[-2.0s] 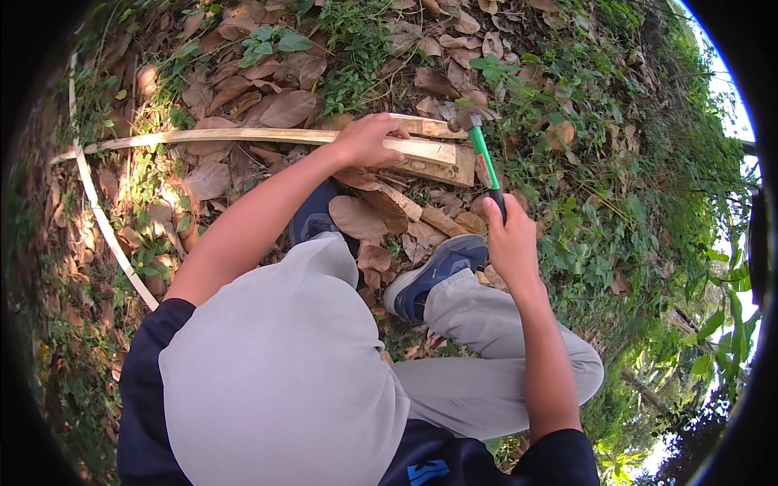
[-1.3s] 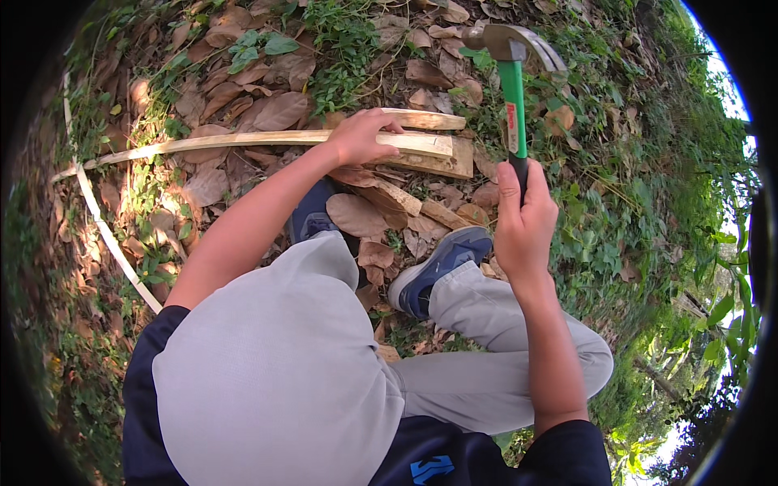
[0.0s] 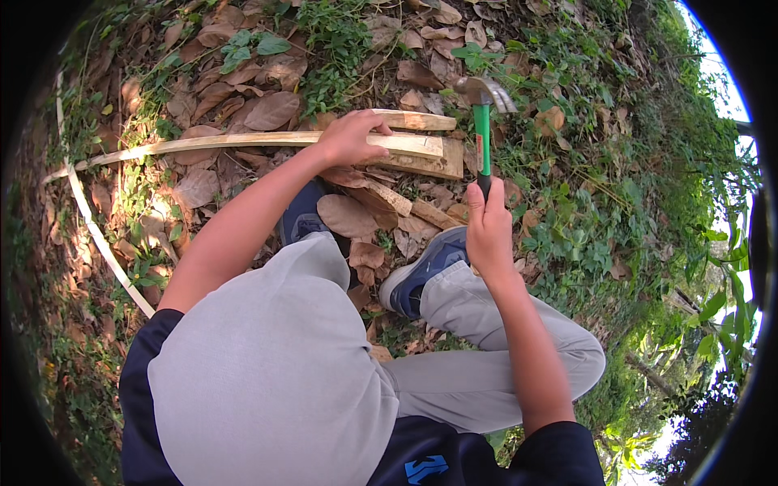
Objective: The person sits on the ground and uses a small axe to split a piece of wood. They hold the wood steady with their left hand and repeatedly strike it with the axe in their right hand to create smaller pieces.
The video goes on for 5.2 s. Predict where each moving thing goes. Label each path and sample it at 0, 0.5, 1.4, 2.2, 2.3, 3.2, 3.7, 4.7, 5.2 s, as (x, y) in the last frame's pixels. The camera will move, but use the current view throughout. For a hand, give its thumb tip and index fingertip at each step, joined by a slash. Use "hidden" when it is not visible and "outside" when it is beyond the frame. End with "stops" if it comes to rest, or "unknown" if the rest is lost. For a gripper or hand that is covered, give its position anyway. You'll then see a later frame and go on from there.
right hand: (469, 189)/(475, 190) (495, 175)/(501, 167) (474, 186)/(480, 188) (484, 165)/(484, 169) (474, 181)/(477, 190) (480, 174)/(482, 172) (470, 182)/(472, 181) (467, 191)/(470, 197) (458, 198)/(465, 206)

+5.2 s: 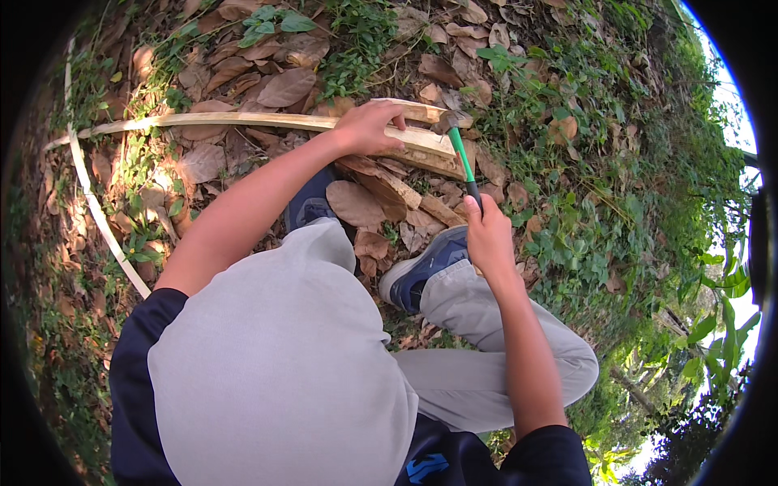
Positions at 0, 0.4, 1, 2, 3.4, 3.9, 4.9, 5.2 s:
right hand: (471, 196)/(476, 205) (517, 171)/(509, 176) (512, 181)/(504, 185) (537, 174)/(524, 174) (481, 196)/(482, 210) (491, 190)/(487, 203) (517, 172)/(507, 189) (504, 171)/(512, 195)

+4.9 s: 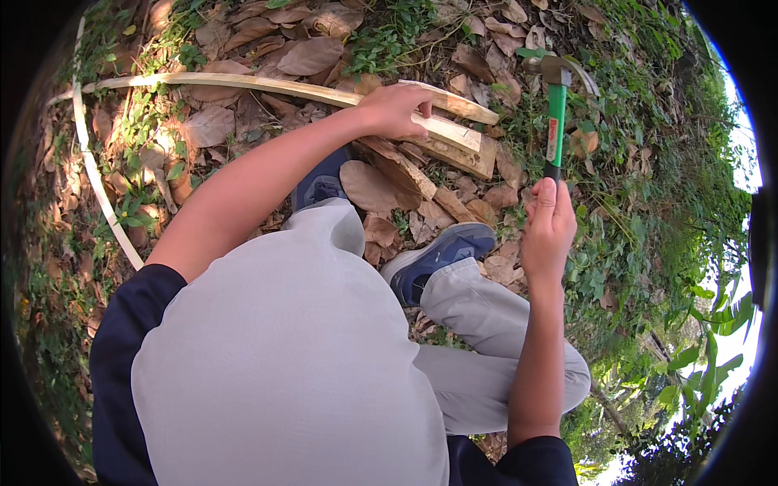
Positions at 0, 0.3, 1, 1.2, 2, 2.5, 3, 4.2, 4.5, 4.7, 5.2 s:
right hand: (545, 181)/(530, 196) (531, 178)/(533, 203) (564, 155)/(555, 181) (540, 171)/(531, 189) (492, 205)/(488, 220) (557, 173)/(541, 183) (580, 176)/(554, 186) (567, 175)/(539, 186) (513, 198)/(505, 214) (539, 190)/(527, 212) (501, 200)/(498, 222)

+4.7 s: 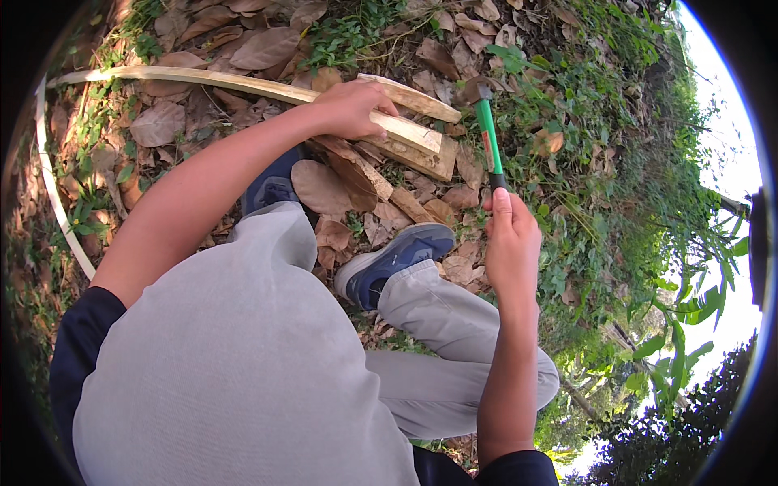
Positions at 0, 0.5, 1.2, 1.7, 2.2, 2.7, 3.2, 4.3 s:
right hand: (504, 191)/(490, 214) (462, 201)/(458, 223) (472, 208)/(463, 228) (481, 198)/(471, 220) (562, 177)/(531, 189) (584, 169)/(552, 191) (513, 187)/(499, 212) (453, 204)/(451, 223)

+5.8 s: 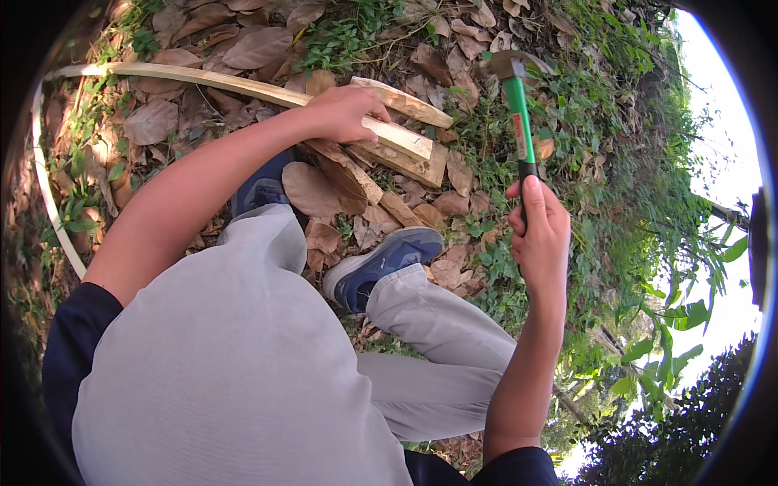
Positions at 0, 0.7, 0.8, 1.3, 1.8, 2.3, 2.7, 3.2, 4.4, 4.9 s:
right hand: (531, 181)/(507, 203) (576, 175)/(548, 181) (580, 171)/(548, 171) (555, 177)/(529, 191) (483, 203)/(469, 227) (446, 211)/(436, 232) (602, 170)/(565, 176) (510, 199)/(489, 223) (451, 216)/(440, 238) (627, 158)/(589, 164)

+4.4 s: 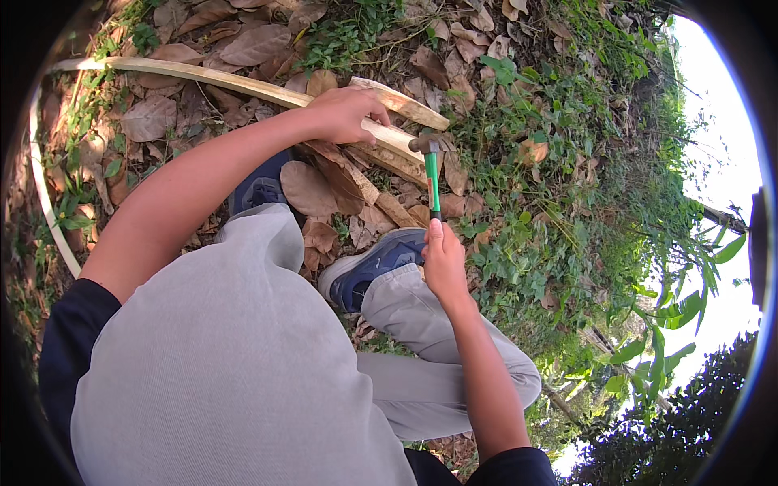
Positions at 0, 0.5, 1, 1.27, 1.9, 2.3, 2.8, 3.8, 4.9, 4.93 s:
right hand: (446, 216)/(435, 238) (620, 160)/(583, 166) (513, 191)/(494, 219) (629, 174)/(590, 167) (558, 180)/(539, 201) (454, 206)/(446, 225) (631, 158)/(592, 168) (512, 190)/(496, 208) (492, 207)/(476, 230) (513, 202)/(493, 225)

